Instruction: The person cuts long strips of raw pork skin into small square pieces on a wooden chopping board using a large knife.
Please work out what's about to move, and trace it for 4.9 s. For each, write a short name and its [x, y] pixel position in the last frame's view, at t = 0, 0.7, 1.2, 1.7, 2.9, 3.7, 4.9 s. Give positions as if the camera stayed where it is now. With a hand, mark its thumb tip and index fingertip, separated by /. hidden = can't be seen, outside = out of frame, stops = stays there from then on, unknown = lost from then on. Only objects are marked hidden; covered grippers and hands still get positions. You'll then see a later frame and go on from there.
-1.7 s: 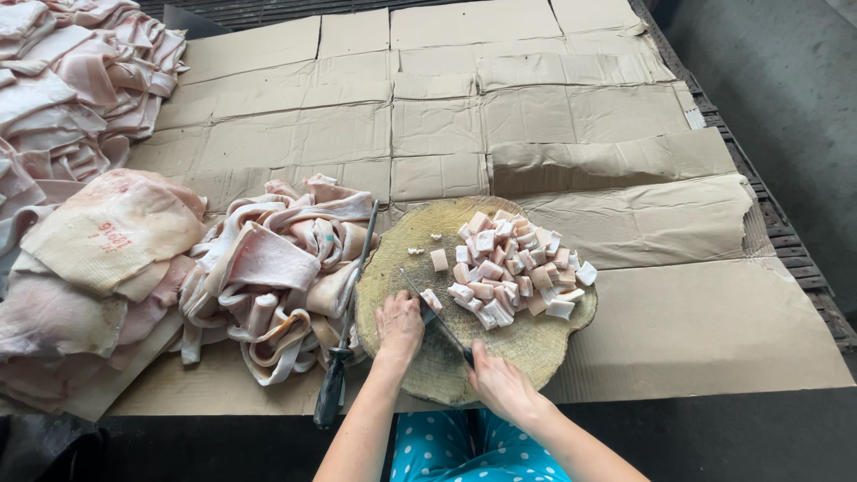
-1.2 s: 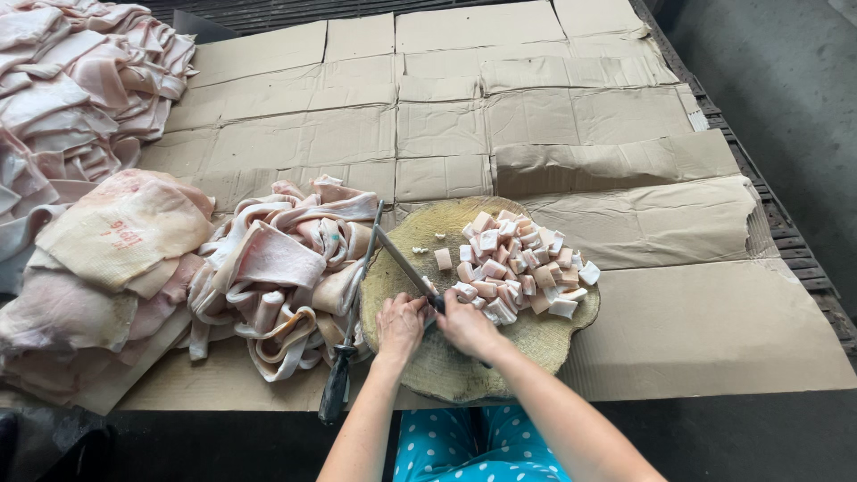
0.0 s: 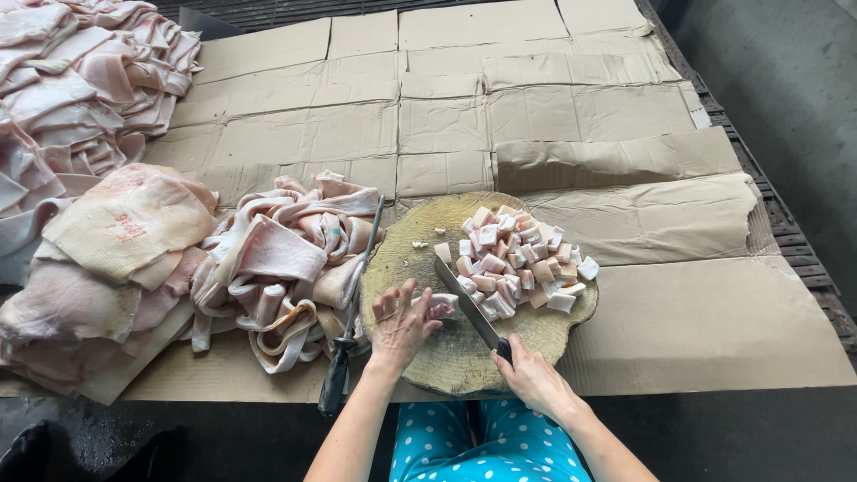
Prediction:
large knife with black handle: [475, 315] [474, 312] [475, 313] [473, 317] [425, 283] [493, 280] [443, 340]
short chunk of pork skin: [434, 307] [428, 300] [433, 299] [436, 296] [429, 304] [426, 298] [407, 298]
left hand: [433, 328]/[426, 293] [423, 314]/[438, 308] [429, 310]/[426, 291] [435, 309]/[426, 290] [426, 314]/[432, 302] [424, 313]/[436, 301] [405, 303]/[400, 291]
right hand: [497, 356]/[510, 349] [493, 353]/[504, 348] [492, 353]/[503, 347] [495, 366]/[508, 353] [448, 330]/[461, 301] [504, 326]/[515, 322] [467, 385]/[479, 369]

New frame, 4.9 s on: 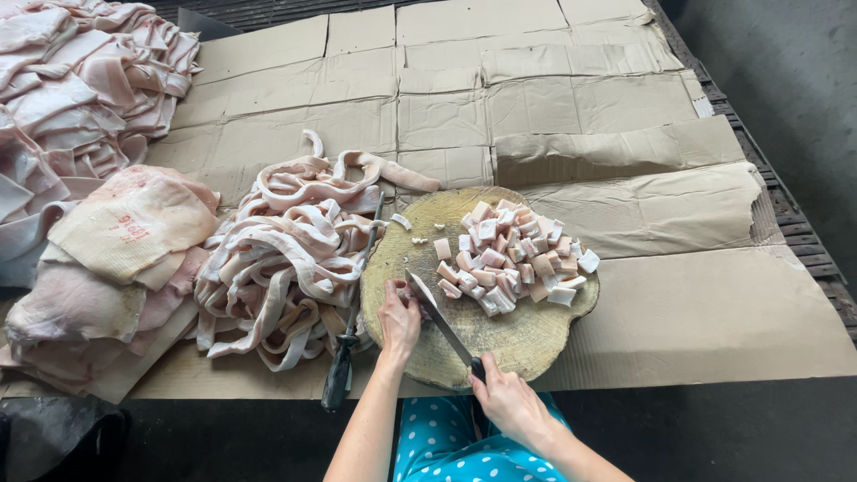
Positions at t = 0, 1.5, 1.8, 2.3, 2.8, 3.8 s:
large knife with black handle: [449, 332] [448, 340] [488, 365] [480, 331] [492, 322] [476, 315]
short chunk of pork skin: [412, 292] [414, 295] [419, 299] [428, 288] [438, 293] [444, 282]
left hand: [411, 297]/[406, 285] [403, 302]/[395, 287] [391, 304]/[389, 288] [407, 317]/[402, 314] [410, 296]/[438, 270] [442, 289]/[437, 280]
right hand: [473, 376]/[485, 361] [475, 384]/[486, 359] [526, 406]/[530, 392] [505, 376]/[518, 371] [512, 369]/[523, 361] [500, 364]/[513, 346]

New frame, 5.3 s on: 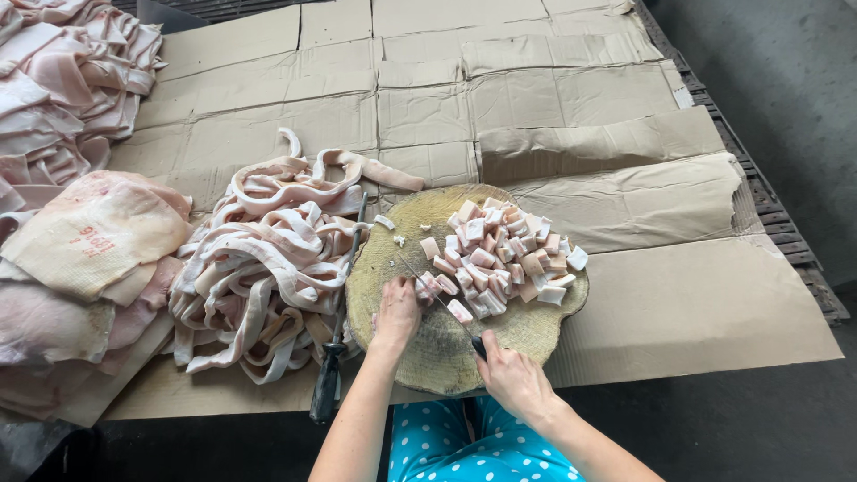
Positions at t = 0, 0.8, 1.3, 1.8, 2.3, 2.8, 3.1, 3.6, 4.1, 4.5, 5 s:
large knife with black handle: [449, 311] [414, 262] [436, 294] [442, 314] [401, 264] [476, 253] [506, 276] [513, 270] [555, 217] [518, 292] [523, 219]
pile of diced pork skin: [506, 253] [506, 253] [506, 253] [506, 253] [506, 253] [506, 253] [512, 246] [507, 244] [536, 215] [534, 224] [540, 201]
left hand: [427, 300]/[413, 278] [422, 305]/[419, 287] [428, 312]/[407, 280] [412, 307]/[414, 295] [419, 306]/[418, 290] [449, 309]/[416, 271] [481, 318]/[442, 255] [484, 290]/[472, 236] [523, 239]/[516, 183] [463, 268]/[424, 216] [501, 212]/[483, 182]
right hand: [478, 357]/[490, 340] [437, 310]/[448, 287] [466, 341]/[478, 322] [472, 362]/[483, 332] [428, 310]/[440, 284] [492, 297]/[508, 279] [524, 325]/[539, 311] [538, 316]/[553, 306] [566, 262]/[581, 251] [544, 342]/[556, 321] [544, 255]/[552, 243]

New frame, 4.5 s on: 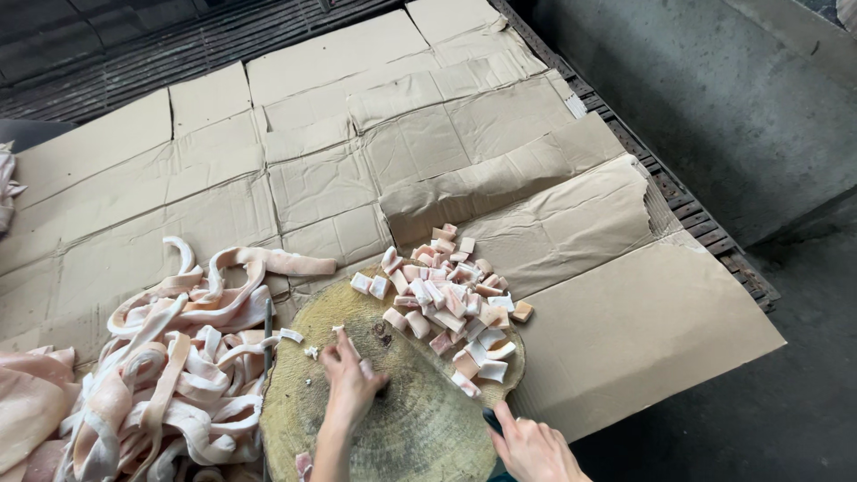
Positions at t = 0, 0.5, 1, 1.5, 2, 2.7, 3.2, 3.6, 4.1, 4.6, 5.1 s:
large knife with black handle: [455, 382] [440, 301] [431, 364] [461, 285] [461, 291] [461, 256] [464, 289] [444, 300] [434, 333] [444, 345] [448, 350]
pile of diced pork skin: [453, 301] [452, 277] [473, 281] [470, 270] stops
long strip of pork skin: hidden hidden hidden hidden hidden hidden hidden [169, 363] [120, 343] [105, 345] [72, 458]
left hand: [389, 373]/[334, 325] [419, 291]/[394, 262] [316, 324]/[283, 313] [418, 279]/[417, 267] [468, 355]/[463, 349] [477, 336]/[469, 306] [447, 288]/[434, 262] [188, 374]/[183, 365] [129, 348]/[128, 364] [101, 347]/[96, 307] [51, 398]/[101, 377]
right hand: [493, 434]/[500, 403] [470, 336]/[476, 318] [464, 401]/[466, 357] [484, 324]/[495, 312] [485, 337]/[495, 321] [477, 304]/[490, 293] [478, 332]/[495, 322] [458, 340]/[474, 326] [458, 379]/[474, 365] [461, 391]/[477, 369] [466, 396]/[481, 384]

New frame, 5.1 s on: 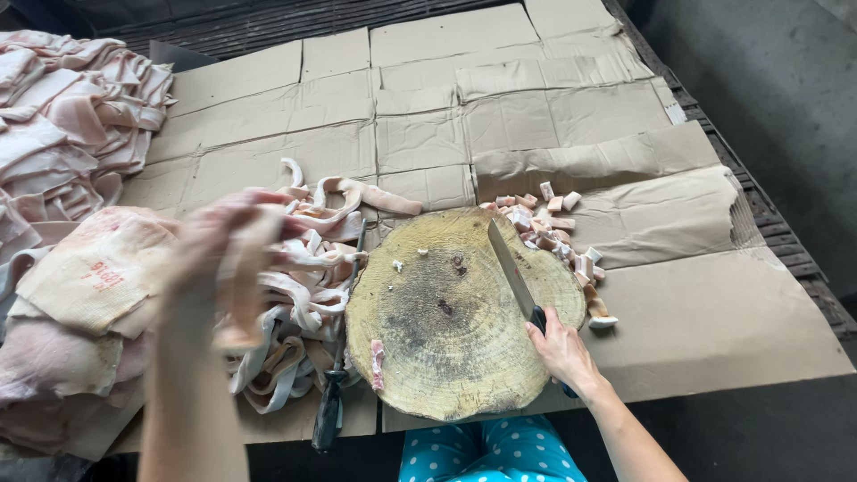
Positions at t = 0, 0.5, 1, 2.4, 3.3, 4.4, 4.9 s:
large knife with black handle: [518, 281] [539, 290] [504, 310] [478, 282] [466, 282] [485, 278] [487, 271]
long strip of pork skin: [252, 254] [430, 294] [414, 327] [401, 340] [392, 335] [403, 303] [402, 304]
left hand: [251, 205]/[276, 205] [469, 285]/[456, 288] [445, 316]/[426, 309] [463, 312]/[456, 300] [454, 336]/[449, 294] [467, 282]/[474, 276] [462, 304]/[459, 287]
right hand: [528, 321]/[542, 318] [547, 337]/[561, 332] [523, 354]/[538, 344] [495, 332]/[510, 317] [486, 321]/[499, 310] [505, 326]/[518, 312] [501, 316]/[517, 301]

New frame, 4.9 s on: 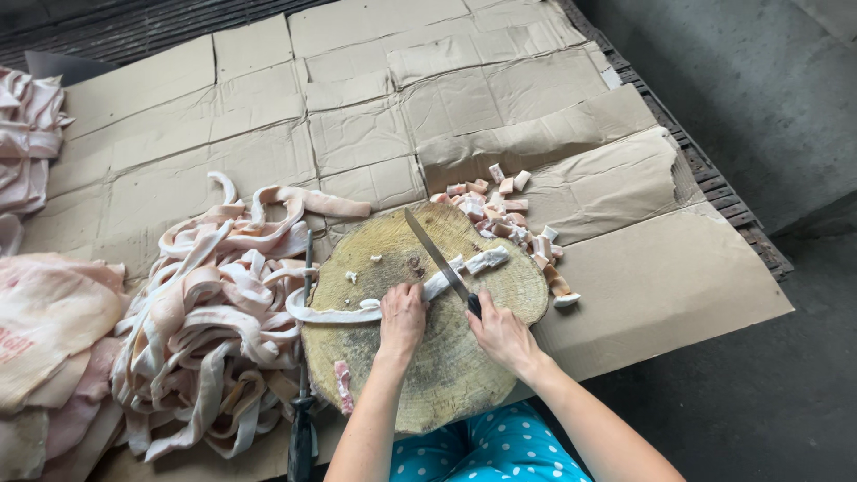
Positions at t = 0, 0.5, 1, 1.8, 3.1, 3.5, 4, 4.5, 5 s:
large knife with black handle: [447, 269] [438, 303] [447, 268] [453, 278] [439, 265] [459, 258] [463, 266] [452, 290] [434, 252]
long strip of pork skin: [364, 315] [352, 323] [358, 322] [370, 310] [348, 323] [183, 304] [366, 334] [359, 337] [359, 335]
left hand: [427, 305]/[422, 287] [418, 299]/[421, 294] [434, 315]/[439, 307] [406, 296]/[404, 288] [403, 309]/[404, 301] [99, 229]/[108, 224] [437, 279]/[439, 261] [424, 282]/[425, 279] [428, 286]/[432, 266]
right hand: [467, 313]/[481, 294] [464, 348]/[475, 323] [468, 306]/[478, 299] [477, 324]/[488, 310] [460, 303]/[471, 288] [477, 296]/[490, 287] [482, 310]/[494, 297] [477, 333]/[488, 312] [459, 293]/[471, 281]

